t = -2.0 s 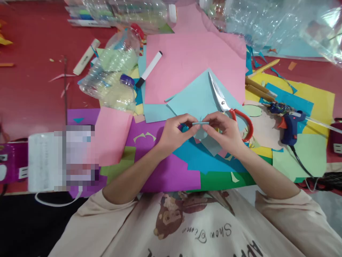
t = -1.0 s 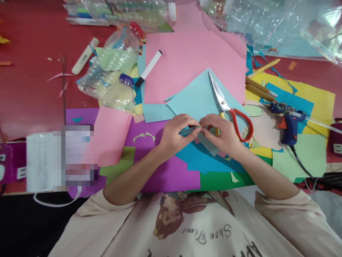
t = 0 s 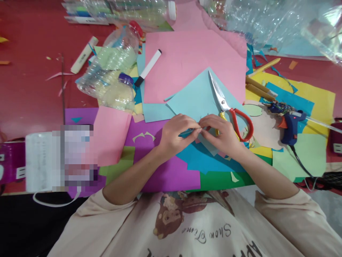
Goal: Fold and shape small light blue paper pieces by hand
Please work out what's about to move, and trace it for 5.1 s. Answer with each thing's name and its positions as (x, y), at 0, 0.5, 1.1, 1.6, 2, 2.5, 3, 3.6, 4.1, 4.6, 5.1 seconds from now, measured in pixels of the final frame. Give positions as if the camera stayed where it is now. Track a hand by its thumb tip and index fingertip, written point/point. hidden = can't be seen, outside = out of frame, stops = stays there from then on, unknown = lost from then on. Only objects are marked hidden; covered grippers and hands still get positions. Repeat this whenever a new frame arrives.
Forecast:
small light blue rounded paper cutout: (193, 128) (207, 125) (205, 126) (205, 126) (204, 120) (203, 119) (204, 123) (200, 122) (203, 118) (200, 125) (197, 125)
left hand: (201, 128)/(200, 132) (205, 127)/(198, 132) (200, 124)/(195, 129) (199, 123)/(195, 128) (200, 121)/(194, 123) (182, 108)/(179, 119) (190, 116)/(191, 118) (187, 111)/(182, 113) (191, 117)/(187, 103) (192, 121)/(196, 117) (191, 118)/(192, 116)
right hand: (200, 129)/(200, 134) (205, 126)/(205, 126) (202, 127)/(204, 131) (201, 127)/(203, 131) (204, 121)/(204, 125) (204, 115)/(206, 118) (205, 120)/(209, 125) (200, 126)/(208, 131) (201, 124)/(208, 129) (198, 129)/(208, 138) (205, 121)/(205, 130)

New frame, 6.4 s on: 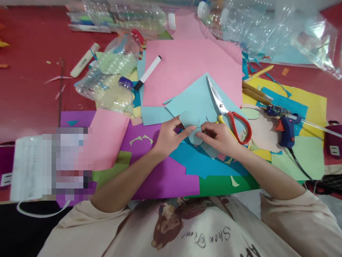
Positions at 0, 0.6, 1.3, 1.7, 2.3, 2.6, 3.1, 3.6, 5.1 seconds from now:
small light blue rounded paper cutout: (193, 127) (194, 132) (197, 125) (197, 129) (198, 131) (199, 129) (196, 126) (199, 127) (200, 127)
left hand: (198, 128)/(191, 128) (199, 129)/(188, 131) (191, 124)/(187, 132) (199, 130)/(187, 135) (202, 131)/(185, 140) (200, 127)/(188, 139) (196, 125)/(184, 137) (195, 125)/(189, 132) (196, 131)/(196, 121)
right hand: (196, 134)/(203, 138) (196, 134)/(202, 137) (200, 127)/(207, 136) (200, 128)/(207, 139) (199, 129)/(209, 137) (203, 124)/(213, 136) (202, 124)/(204, 132) (205, 125)/(208, 134) (198, 131)/(201, 127)

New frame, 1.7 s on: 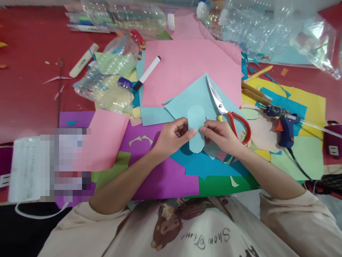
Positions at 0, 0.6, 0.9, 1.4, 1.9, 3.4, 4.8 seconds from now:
left hand: (199, 130)/(186, 136) (201, 131)/(184, 140) (200, 128)/(188, 139) (195, 125)/(183, 138) (195, 126)/(188, 132) (196, 132)/(195, 122) (201, 133)/(181, 139)
right hand: (199, 129)/(207, 140) (199, 129)/(208, 138) (203, 124)/(213, 136) (201, 125)/(203, 133) (204, 126)/(208, 134) (197, 132)/(200, 127) (205, 120)/(212, 130)

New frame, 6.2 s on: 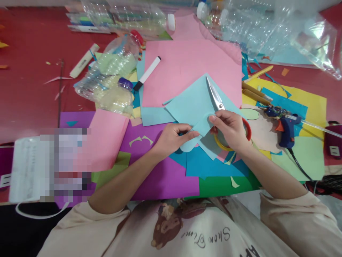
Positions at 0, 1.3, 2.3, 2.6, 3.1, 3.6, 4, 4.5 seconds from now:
left hand: (201, 133)/(186, 142) (194, 131)/(184, 140) (197, 129)/(184, 141) (198, 131)/(188, 141) (197, 131)/(185, 141) (198, 131)/(189, 139) (197, 132)/(188, 139) (194, 130)/(188, 138)
right hand: (209, 116)/(214, 127) (198, 131)/(209, 135) (196, 133)/(209, 137) (197, 132)/(208, 137) (197, 131)/(211, 136) (196, 133)/(207, 136) (198, 132)/(208, 137) (201, 128)/(206, 133)

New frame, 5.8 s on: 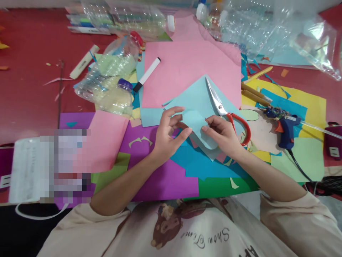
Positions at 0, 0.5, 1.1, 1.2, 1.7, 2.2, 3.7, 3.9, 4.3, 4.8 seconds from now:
left hand: (193, 129)/(183, 110) (195, 127)/(197, 118) (199, 133)/(202, 138) (199, 132)/(200, 140) (194, 136)/(205, 122) (194, 138)/(207, 126) (197, 133)/(194, 130) (197, 132)/(194, 130) (197, 133)/(194, 131) (195, 131)/(192, 134)
right hand: (202, 127)/(204, 130) (200, 129)/(206, 132) (202, 126)/(204, 132) (202, 126)/(203, 131) (205, 125)/(206, 132) (206, 126)/(206, 132) (199, 131)/(205, 134) (198, 131)/(205, 134) (198, 131)/(206, 135) (196, 133)/(206, 137)

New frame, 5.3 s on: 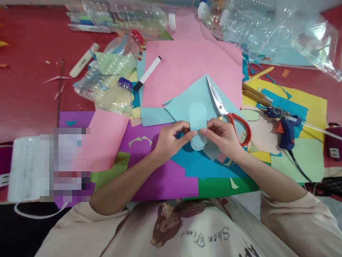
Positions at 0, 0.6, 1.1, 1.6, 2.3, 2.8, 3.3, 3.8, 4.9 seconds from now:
left hand: (199, 132)/(189, 136) (198, 128)/(186, 140) (201, 131)/(186, 139) (197, 130)/(186, 141) (195, 133)/(187, 141) (192, 127)/(183, 138) (199, 134)/(194, 126) (197, 128)/(185, 135) (198, 130)/(187, 135)
right hand: (200, 129)/(209, 135) (195, 134)/(208, 137) (197, 132)/(209, 135) (198, 131)/(211, 137) (198, 134)/(203, 137) (200, 128)/(207, 134) (202, 134)/(201, 132) (199, 131)/(204, 133) (200, 130)/(210, 136)

